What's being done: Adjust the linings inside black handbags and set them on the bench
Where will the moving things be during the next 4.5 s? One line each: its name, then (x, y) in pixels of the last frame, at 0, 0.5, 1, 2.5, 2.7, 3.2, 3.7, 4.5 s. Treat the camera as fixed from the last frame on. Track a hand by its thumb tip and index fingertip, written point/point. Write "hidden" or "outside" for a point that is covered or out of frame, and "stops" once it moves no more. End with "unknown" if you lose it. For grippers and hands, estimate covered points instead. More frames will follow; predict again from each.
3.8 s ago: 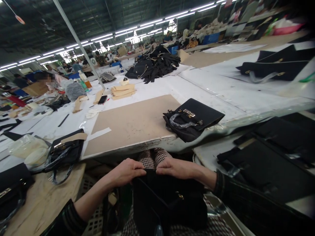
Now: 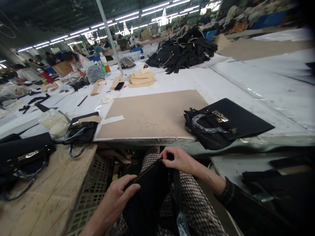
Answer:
black handbag with lining: (150, 195) (150, 197) (151, 196) (154, 201) (154, 199) (151, 203) (154, 200) (152, 196)
left hand: (139, 184)/(141, 180) (141, 181)/(138, 187) (164, 166)/(155, 174) (162, 181)/(158, 161) (143, 195)/(139, 170) (127, 181)/(131, 178) (163, 173)/(162, 175) (121, 162)/(118, 174)
right hand: (165, 161)/(165, 161) (167, 163)/(168, 163) (167, 162)/(168, 163) (168, 164)/(170, 165) (168, 165)/(169, 165) (171, 165)/(173, 167) (173, 167)/(175, 167) (170, 163)/(175, 165)

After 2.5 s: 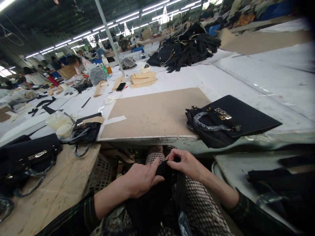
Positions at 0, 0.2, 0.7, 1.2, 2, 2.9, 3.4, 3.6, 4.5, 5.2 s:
black handbag with lining: (155, 199) (155, 196) (153, 200) (155, 197) (154, 194) (157, 171) (150, 190) (154, 196) stops
white paper strip: (115, 120) (115, 120) (115, 120) (115, 120) (115, 120) (116, 112) (143, 149) (153, 166) (124, 165) (149, 161)
left hand: (163, 179)/(160, 160) (145, 193)/(141, 168) (128, 179)/(133, 176) (164, 171)/(163, 173) (123, 161)/(121, 173) (114, 109)/(116, 110) (134, 147)/(138, 145) (149, 176)/(155, 175) (115, 166)/(113, 174) (147, 170)/(146, 172)
right hand: (169, 163)/(171, 164) (169, 163)/(171, 164) (172, 164)/(175, 165) (174, 165)/(176, 166) (171, 162)/(176, 164) (169, 156)/(174, 158) (169, 159)/(171, 160) (171, 160)/(173, 161) (171, 162)/(172, 163) (170, 164)/(172, 166)

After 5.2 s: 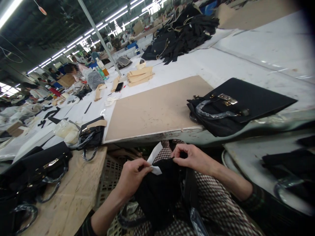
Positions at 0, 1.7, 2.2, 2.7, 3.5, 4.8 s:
black handbag with lining: (161, 193) (157, 183) (156, 178) (160, 185) (163, 207) (170, 196)
white paper strip: (154, 158) hidden (118, 117) stops
right hand: (176, 159)/(178, 160) (174, 154)/(177, 155) (172, 153)/(176, 154) (174, 154)/(174, 150) (145, 196)/(148, 190) (150, 151)/(150, 160)

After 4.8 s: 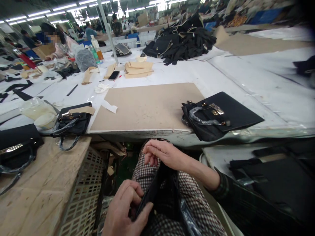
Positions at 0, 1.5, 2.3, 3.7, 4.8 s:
black handbag with lining: (162, 193) (171, 190) (169, 203) (163, 185) (169, 180)
left hand: (145, 201)/(138, 210) (149, 202)/(147, 215) (148, 202)/(145, 214) (147, 175)/(150, 166) (149, 177)/(161, 157)
right hand: (146, 147)/(145, 155) (170, 161)/(163, 158) (157, 184)/(159, 186) (208, 188)/(201, 149) unknown

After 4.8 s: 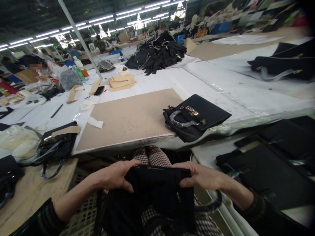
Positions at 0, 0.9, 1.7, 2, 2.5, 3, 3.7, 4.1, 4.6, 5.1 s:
black handbag with lining: (153, 191) (171, 191) (172, 197) (172, 197) (173, 196) (171, 202) (165, 200) (163, 198) (167, 201) (165, 201)
left hand: (133, 193)/(144, 168) (157, 175)/(159, 168) (158, 169)/(152, 170) (158, 168)/(152, 169) (159, 170)/(156, 169) (154, 177)/(154, 172) (146, 174)/(146, 178) (147, 175)/(146, 180) (152, 175)/(149, 180) (151, 175)/(150, 179)

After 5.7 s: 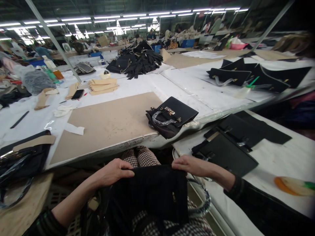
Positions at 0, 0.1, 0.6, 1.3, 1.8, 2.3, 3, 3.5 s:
right hand: (172, 166)/(179, 175) (184, 164)/(188, 172) (155, 157)/(154, 161) (174, 166)/(170, 168) (175, 154)/(172, 158) (172, 163)/(172, 164) (169, 160)/(176, 165) (155, 166)/(158, 164)

